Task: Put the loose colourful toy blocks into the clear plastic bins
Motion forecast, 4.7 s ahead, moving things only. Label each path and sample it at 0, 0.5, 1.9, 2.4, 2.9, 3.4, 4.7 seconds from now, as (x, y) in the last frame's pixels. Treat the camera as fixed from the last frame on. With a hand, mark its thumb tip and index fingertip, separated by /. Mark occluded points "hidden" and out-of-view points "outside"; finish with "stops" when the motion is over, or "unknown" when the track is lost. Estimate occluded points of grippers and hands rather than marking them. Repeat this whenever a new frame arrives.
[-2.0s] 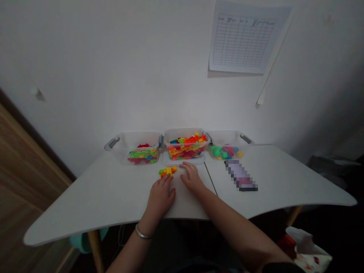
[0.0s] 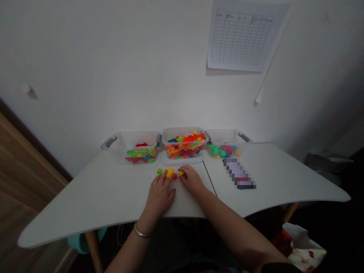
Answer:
small orange toy block: (181, 173) (200, 138) hidden hidden hidden hidden hidden
red-orange toy block: (175, 176) (175, 176) (175, 176) (183, 176) (186, 167) (198, 139) hidden
left hand: (172, 188)/(173, 175) (171, 188)/(172, 176) (172, 188)/(172, 176) (172, 188)/(173, 176) (171, 187)/(172, 177) (171, 188)/(172, 177) (171, 188)/(175, 183)
right hand: (181, 176)/(177, 170) (201, 140)/(198, 136) (178, 181)/(172, 174) (181, 179)/(179, 175) (186, 169)/(186, 164) (199, 140)/(194, 139) (177, 179)/(172, 173)

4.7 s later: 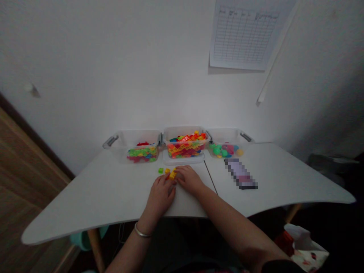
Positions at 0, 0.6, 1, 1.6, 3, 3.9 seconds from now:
large yellow toy block: (173, 175) (178, 176) (178, 174) (191, 158) (204, 137) (204, 137)
dark orange toy block: hidden hidden hidden hidden (169, 177) (181, 173)
right hand: (178, 179)/(173, 172) (183, 176)/(177, 173) (180, 178)/(176, 169) (191, 161)/(193, 155) (173, 180)/(168, 171) (182, 174)/(181, 172)

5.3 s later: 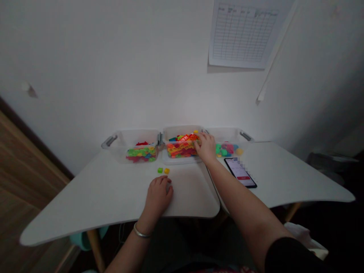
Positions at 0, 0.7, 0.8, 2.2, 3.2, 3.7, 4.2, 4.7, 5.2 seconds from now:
small yellow toy block: (167, 171) (167, 171) (167, 171) (171, 178) (202, 151) (222, 141) hidden hidden hidden
right hand: (195, 140)/(195, 134) (179, 165)/(172, 162) (175, 175)/(168, 168) (174, 181)/(169, 179) (201, 153)/(199, 150) (225, 143)/(222, 140) (223, 143)/(222, 139) (178, 175)/(175, 170) (173, 185)/(171, 183)

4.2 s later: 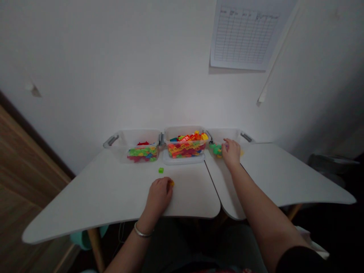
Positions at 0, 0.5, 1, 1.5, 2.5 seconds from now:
light orange toy block: (172, 184) (172, 183) (174, 181) (175, 182) (190, 139)
right hand: (224, 144)/(223, 140) (179, 175)/(176, 170) (174, 184)/(172, 183) (176, 186)/(176, 182) (189, 149)/(188, 140)

